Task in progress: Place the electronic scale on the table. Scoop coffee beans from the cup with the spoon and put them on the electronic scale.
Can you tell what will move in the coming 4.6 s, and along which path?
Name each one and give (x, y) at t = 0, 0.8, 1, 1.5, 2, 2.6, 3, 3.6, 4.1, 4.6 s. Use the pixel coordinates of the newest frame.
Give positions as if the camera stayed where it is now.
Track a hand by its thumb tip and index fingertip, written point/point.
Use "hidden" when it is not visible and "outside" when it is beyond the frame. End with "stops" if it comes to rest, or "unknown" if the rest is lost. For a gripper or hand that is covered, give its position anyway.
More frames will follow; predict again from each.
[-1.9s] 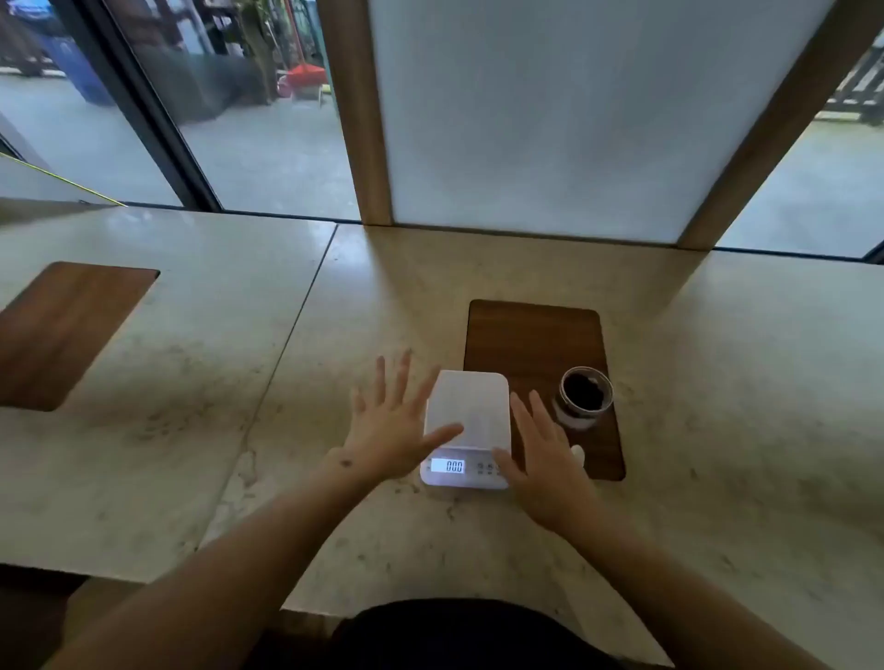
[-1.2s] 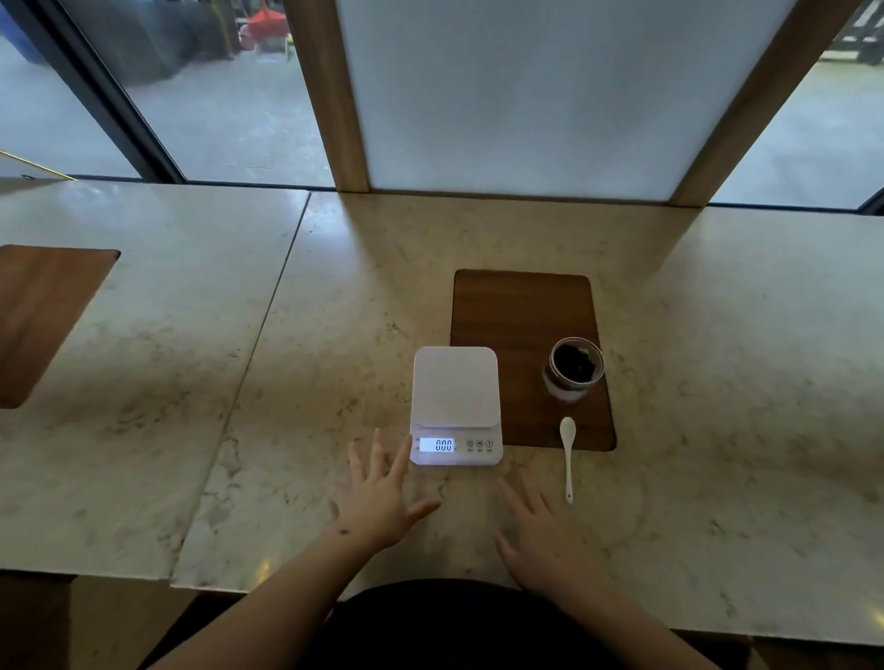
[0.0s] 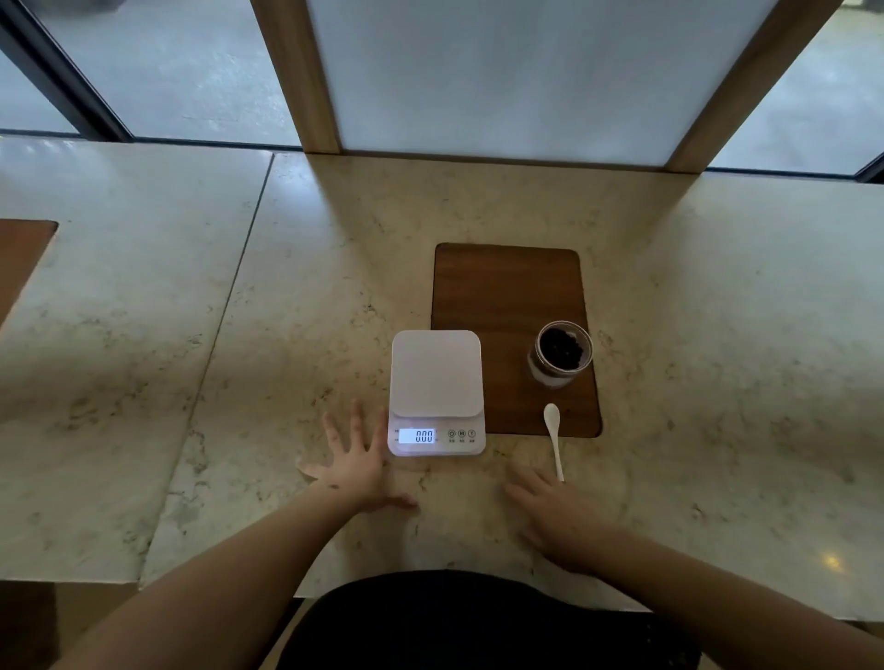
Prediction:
small white spoon: (555, 437) (546, 439) (538, 415) (591, 354) (595, 344) (578, 359) stops
right hand: (519, 522)/(504, 481) (542, 463)/(543, 486) (550, 436)/(545, 458) (602, 374)/(595, 397) (617, 364)/(613, 379) (597, 375)/(584, 392) (593, 370)/(578, 385) (587, 375)/(578, 382) (589, 378)/(578, 384) (596, 380)/(579, 388)

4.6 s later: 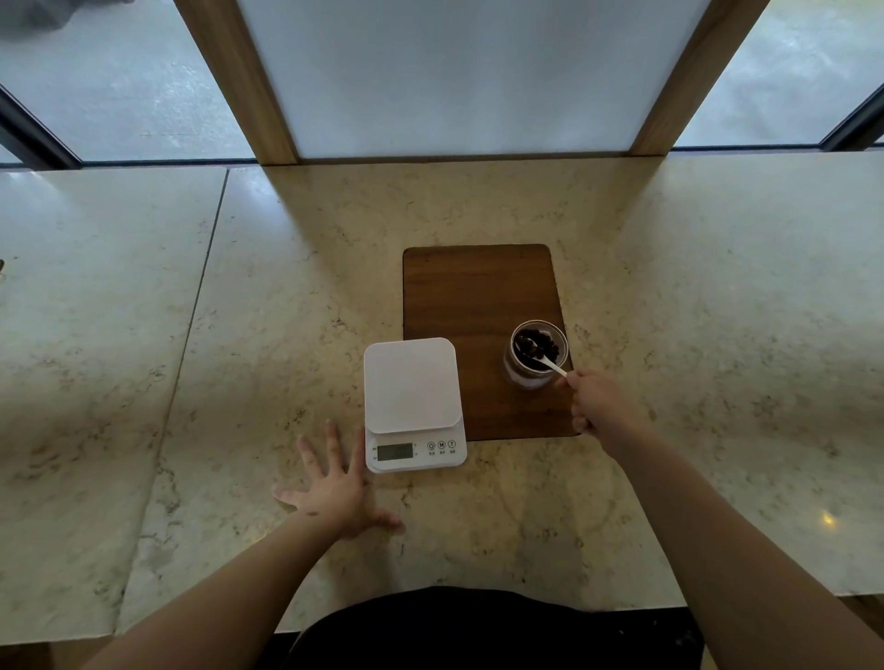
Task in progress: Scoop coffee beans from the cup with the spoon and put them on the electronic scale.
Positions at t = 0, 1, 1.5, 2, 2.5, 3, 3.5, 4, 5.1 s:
small white spoon: (551, 365) (528, 361) (487, 376) (450, 395) (439, 396) (440, 391) (440, 384) (453, 405) (559, 344)
spoonful of coffee beans: (529, 345) (505, 344) (467, 364) (429, 384) (418, 385) stops
right hand: (574, 379)/(557, 389) (554, 375)/(533, 387) (517, 389)/(496, 401) (477, 400)/(461, 420) (464, 400)/(450, 419) (462, 396)/(451, 413) (462, 424)/(467, 413) (471, 429)/(467, 445) (580, 350)/(575, 371)

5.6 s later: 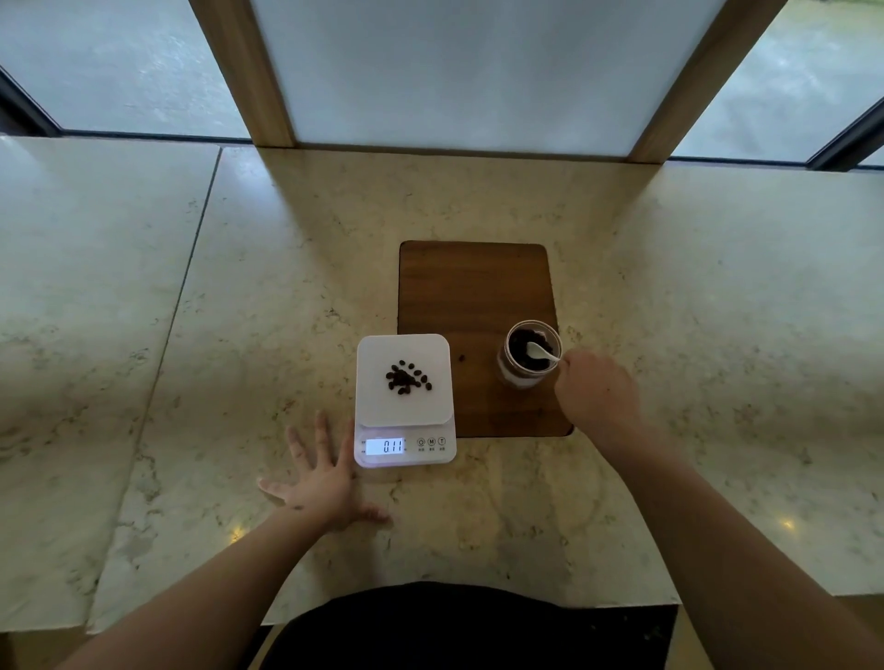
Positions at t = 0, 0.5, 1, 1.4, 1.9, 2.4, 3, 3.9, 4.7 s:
right hand: (576, 367)/(569, 385) (558, 379)/(548, 389) (553, 381)/(543, 386) (556, 382)/(539, 387) (556, 383)/(540, 387) (583, 364)/(571, 383) (564, 374)/(558, 392) (562, 383)/(546, 388) (562, 385)/(546, 390)

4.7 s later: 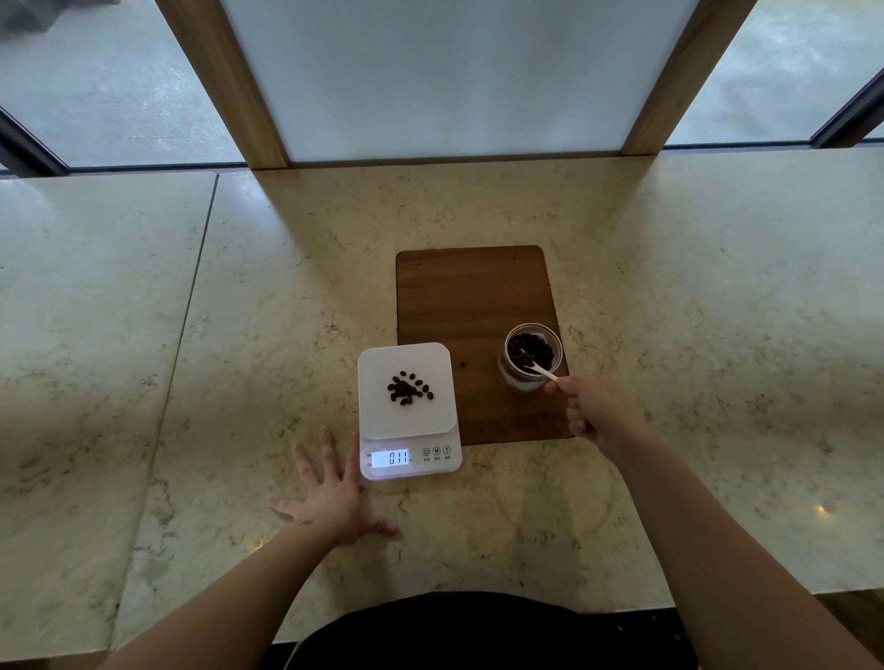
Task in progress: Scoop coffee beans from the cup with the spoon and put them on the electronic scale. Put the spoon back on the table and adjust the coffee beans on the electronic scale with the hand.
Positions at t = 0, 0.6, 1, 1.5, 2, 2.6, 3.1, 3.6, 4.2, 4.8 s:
small white spoon: (543, 372) (543, 371) (548, 370) (549, 357) (503, 351) (447, 388) (439, 383) (430, 376) (480, 453) (524, 435)
spoonful of coffee beans: (522, 355) (522, 354) (526, 350) (529, 338) (487, 332) (436, 373) (429, 368) (416, 377) stops
right hand: (564, 385)/(547, 391) (563, 387)/(548, 391) (567, 387)/(550, 390) (572, 374)/(556, 379) (532, 365)/(515, 371) (478, 398)/(462, 408) (469, 390)/(452, 403) (465, 383)/(470, 400) (503, 481)/(495, 499) (529, 458)/(522, 479)

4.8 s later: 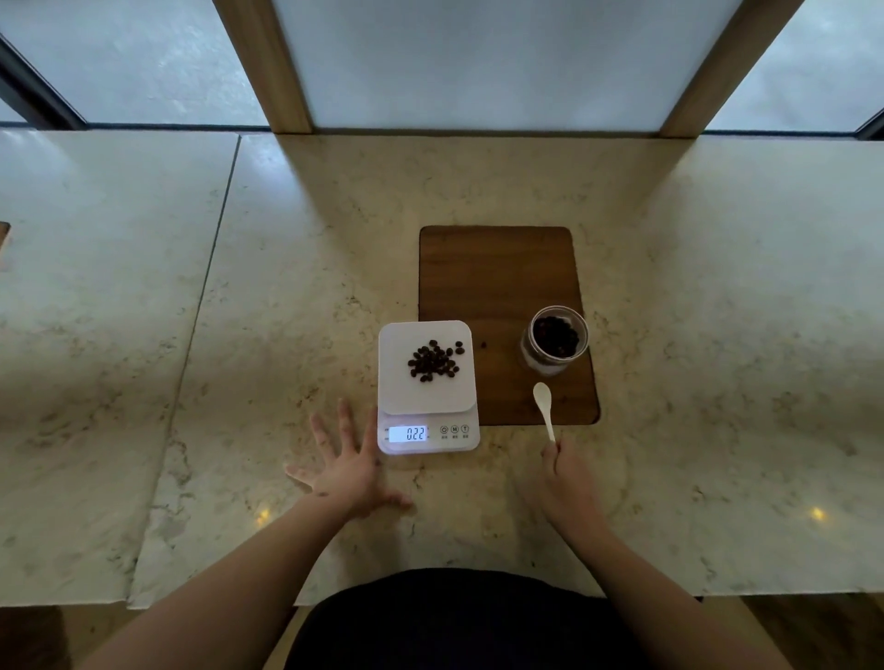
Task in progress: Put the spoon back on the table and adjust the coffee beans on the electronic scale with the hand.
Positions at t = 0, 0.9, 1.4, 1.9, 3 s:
small white spoon: (547, 419) (557, 413) (561, 423) (556, 403) (556, 403)
single coffee bean: (483, 344) (483, 344) (483, 344) (485, 343) (463, 360)
right hand: (548, 442)/(539, 462) (557, 437)/(558, 448) (560, 443)/(568, 447) (491, 339)/(490, 335) (469, 358)/(474, 357)

